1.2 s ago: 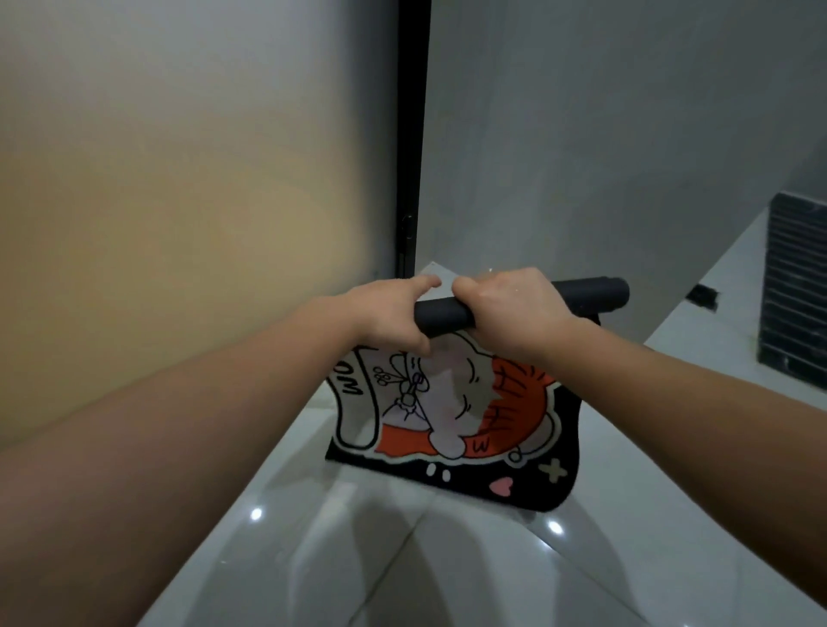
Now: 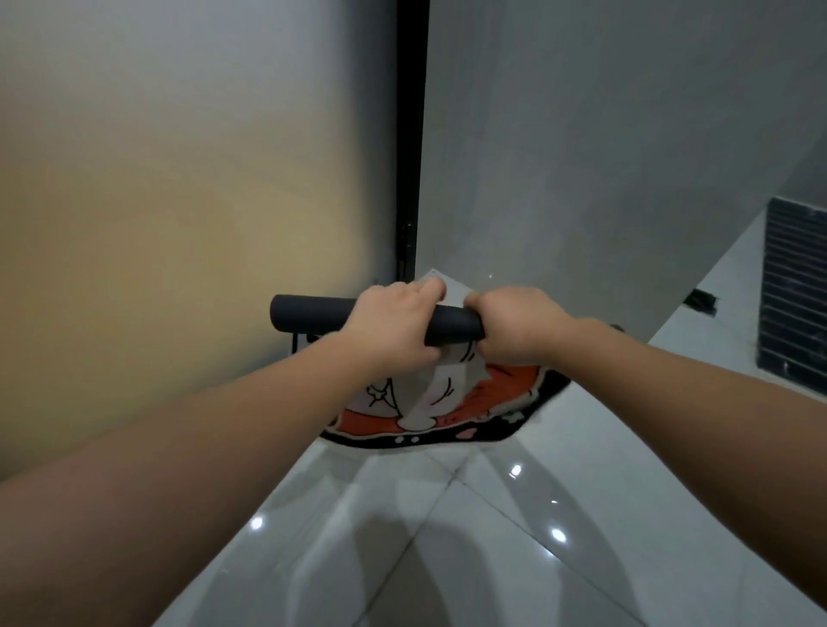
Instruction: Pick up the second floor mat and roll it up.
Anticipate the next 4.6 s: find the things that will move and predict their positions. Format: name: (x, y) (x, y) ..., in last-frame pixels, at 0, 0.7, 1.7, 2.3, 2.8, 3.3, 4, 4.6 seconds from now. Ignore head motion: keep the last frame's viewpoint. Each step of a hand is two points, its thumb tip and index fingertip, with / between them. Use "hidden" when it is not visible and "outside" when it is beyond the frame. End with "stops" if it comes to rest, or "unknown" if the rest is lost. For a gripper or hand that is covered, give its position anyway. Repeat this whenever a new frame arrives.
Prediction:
black cartoon-print floor mat: (450, 352) (448, 347) (441, 338) (446, 332) (440, 339) (433, 329) (425, 347) (322, 394)
left hand: (440, 346)/(436, 300) (432, 346)/(433, 306) (435, 367)/(437, 319) (443, 351)/(433, 299) (419, 349)/(420, 326) (427, 352)/(421, 327) (419, 368)/(411, 344) (322, 422)/(302, 397)
right hand: (479, 336)/(470, 324) (467, 343)/(467, 327) (474, 329)/(471, 317) (472, 338)/(472, 319) (456, 366)/(446, 273) (460, 340)/(455, 305) (488, 356)/(472, 333) (387, 375)/(370, 358)

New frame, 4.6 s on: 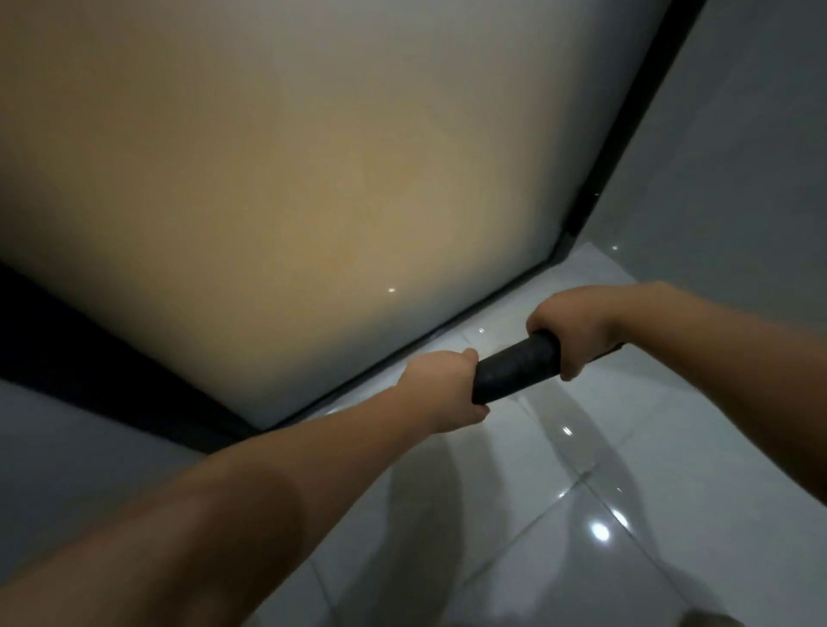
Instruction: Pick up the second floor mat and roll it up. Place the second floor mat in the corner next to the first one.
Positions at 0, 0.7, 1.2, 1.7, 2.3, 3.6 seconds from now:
black cartoon-print floor mat: (491, 376) (192, 554) outside outside outside outside
left hand: (485, 404)/(469, 374) (206, 593)/(177, 539) outside outside outside outside
right hand: (569, 378)/(551, 354) (315, 511)/(289, 471) outside outside outside outside

